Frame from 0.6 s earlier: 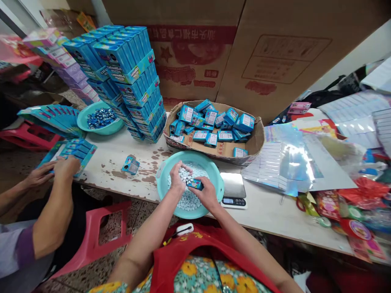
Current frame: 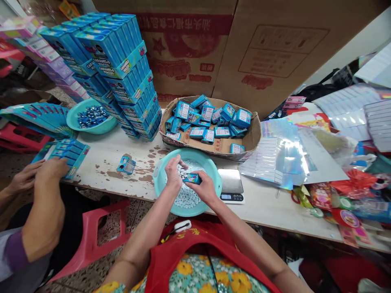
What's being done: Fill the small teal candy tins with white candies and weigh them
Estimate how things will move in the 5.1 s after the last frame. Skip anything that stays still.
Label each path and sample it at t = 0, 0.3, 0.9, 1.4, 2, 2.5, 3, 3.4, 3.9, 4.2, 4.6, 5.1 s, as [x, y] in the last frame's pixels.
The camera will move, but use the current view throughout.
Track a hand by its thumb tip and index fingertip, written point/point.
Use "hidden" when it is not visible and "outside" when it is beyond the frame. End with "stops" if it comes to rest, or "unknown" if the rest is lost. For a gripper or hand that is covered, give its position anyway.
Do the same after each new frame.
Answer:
small teal candy tin: [191, 178] [193, 178] [193, 177] [207, 182] [204, 179] [197, 180] [192, 179] [194, 177] [210, 175] [245, 175] [235, 174] [235, 174]
small teal candy tin: [197, 132] [197, 132] [197, 132] [197, 132] [197, 132] [197, 132] [197, 132] [197, 132] [197, 132] [197, 132] [202, 131] [217, 178]
left hand: [179, 157]/[181, 164] [181, 157]/[182, 163] [184, 157]/[187, 161] [194, 197]/[185, 188] [188, 176]/[187, 178] [186, 158]/[185, 164] [185, 155]/[186, 164] [182, 154]/[185, 162] [186, 165]/[185, 169] [198, 138]/[195, 135] [213, 132]/[203, 123] [203, 169]/[202, 160]
right hand: [186, 183]/[190, 175] [188, 182]/[192, 175] [187, 181]/[192, 173] [206, 184]/[211, 178] [201, 182]/[204, 175] [192, 185]/[196, 177] [189, 184]/[193, 175] [189, 181]/[193, 173] [210, 180]/[213, 172] [242, 175]/[247, 172] [250, 178]/[257, 173] [219, 177]/[219, 171]

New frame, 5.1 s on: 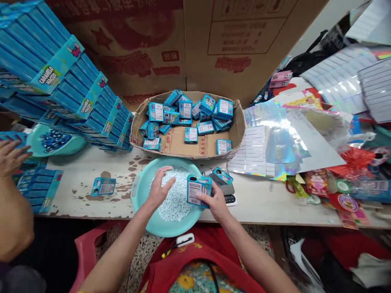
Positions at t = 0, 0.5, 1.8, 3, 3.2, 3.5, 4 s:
small teal candy tin: [199, 190] [193, 188] [177, 197] [182, 195] [183, 194] [181, 195] hidden
right hand: [196, 193]/[198, 183] [190, 195]/[196, 186] [170, 204]/[172, 195] unknown

